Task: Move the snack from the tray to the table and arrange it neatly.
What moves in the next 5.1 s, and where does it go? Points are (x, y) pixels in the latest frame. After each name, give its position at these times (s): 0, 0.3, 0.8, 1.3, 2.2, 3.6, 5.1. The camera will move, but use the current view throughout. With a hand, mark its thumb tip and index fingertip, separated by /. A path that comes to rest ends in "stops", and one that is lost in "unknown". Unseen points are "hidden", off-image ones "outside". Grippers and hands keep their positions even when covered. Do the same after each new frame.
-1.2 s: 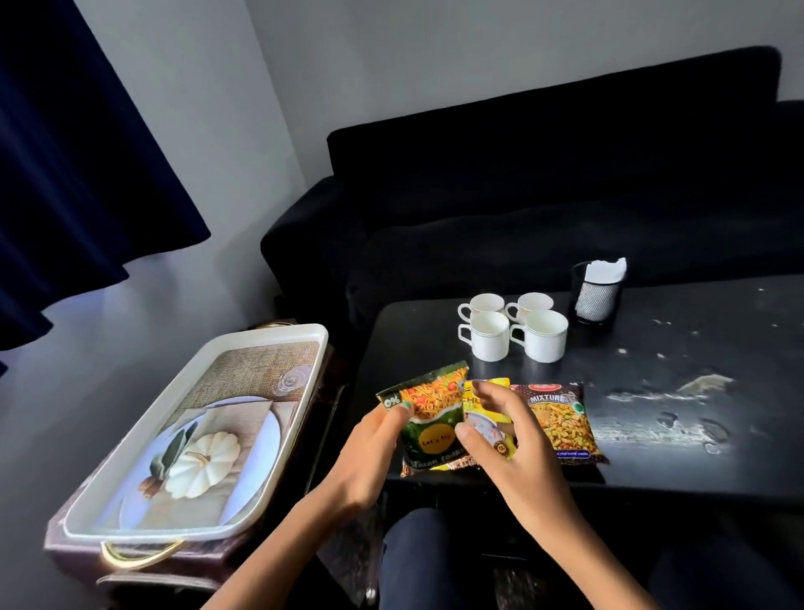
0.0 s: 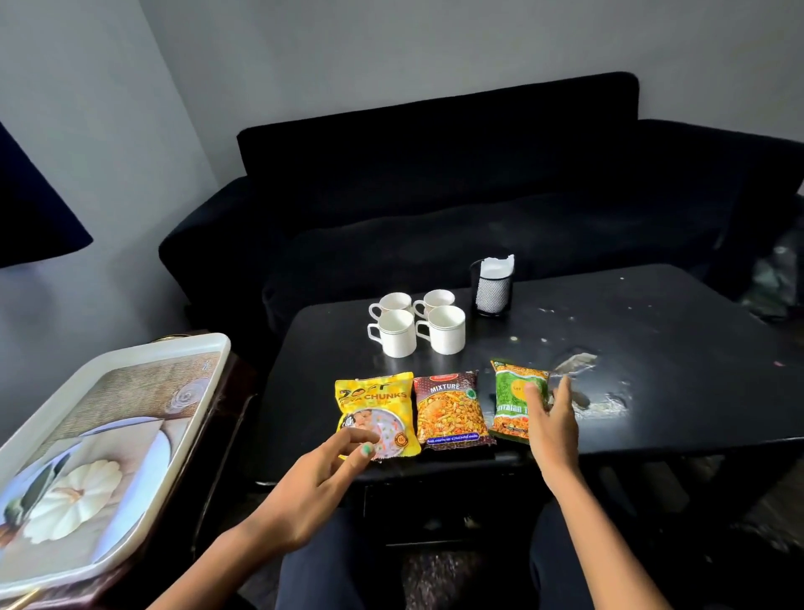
green snack packet: (518, 401) (509, 401) (506, 394) (509, 401) (497, 382) (505, 387) (483, 366)
yellow soya chunks packet: (377, 416) (377, 416) (377, 416) (370, 404) (363, 387) (365, 398) (365, 398)
brown mixture snack packet: (450, 410) (450, 410) (450, 410) (450, 410) (438, 404) (436, 386) (441, 390)
left hand: (369, 447)/(383, 444) (370, 444)/(382, 436) (367, 439)/(373, 416) (383, 429)/(375, 404) (391, 414)/(373, 373) (450, 432)/(436, 377) (411, 322)/(374, 316)
right hand: (529, 383)/(562, 373) (511, 402)/(526, 375) (496, 412)/(494, 389) (385, 427)/(371, 404) (434, 445)/(424, 391) (511, 399)/(480, 367) (434, 332)/(454, 312)

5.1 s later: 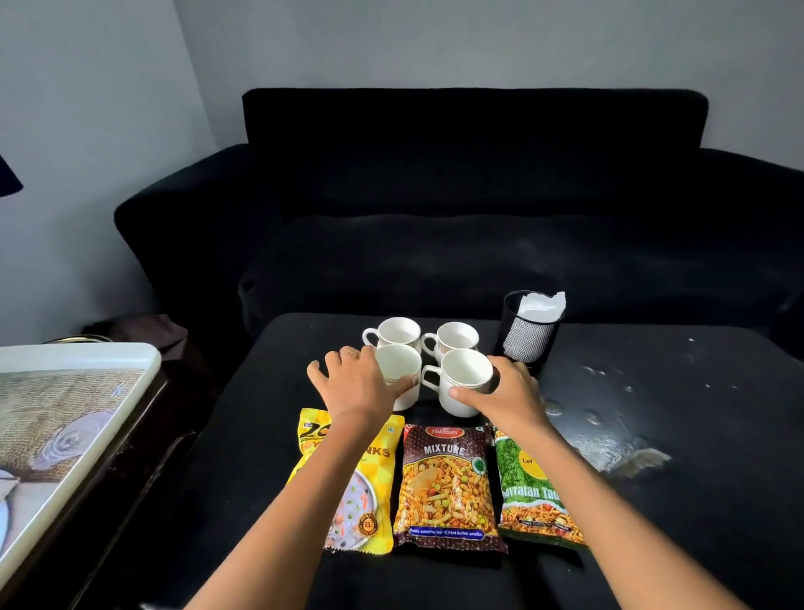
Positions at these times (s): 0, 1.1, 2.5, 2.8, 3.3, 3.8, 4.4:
black mesh napkin holder: (529, 330) (529, 330) (545, 347) stops
left hand: (418, 368)/(369, 348) (412, 364)/(370, 335) (416, 368)/(386, 333) (417, 367)/(383, 333) (456, 395)/(418, 341) (449, 566)/(420, 464) (431, 580)/(400, 448)
right hand: (449, 388)/(478, 361) (454, 374)/(494, 338) (528, 356)/(571, 338) (527, 358)/(577, 337) (552, 387)/(590, 350) (499, 510)/(506, 441) (489, 577)/(506, 486)

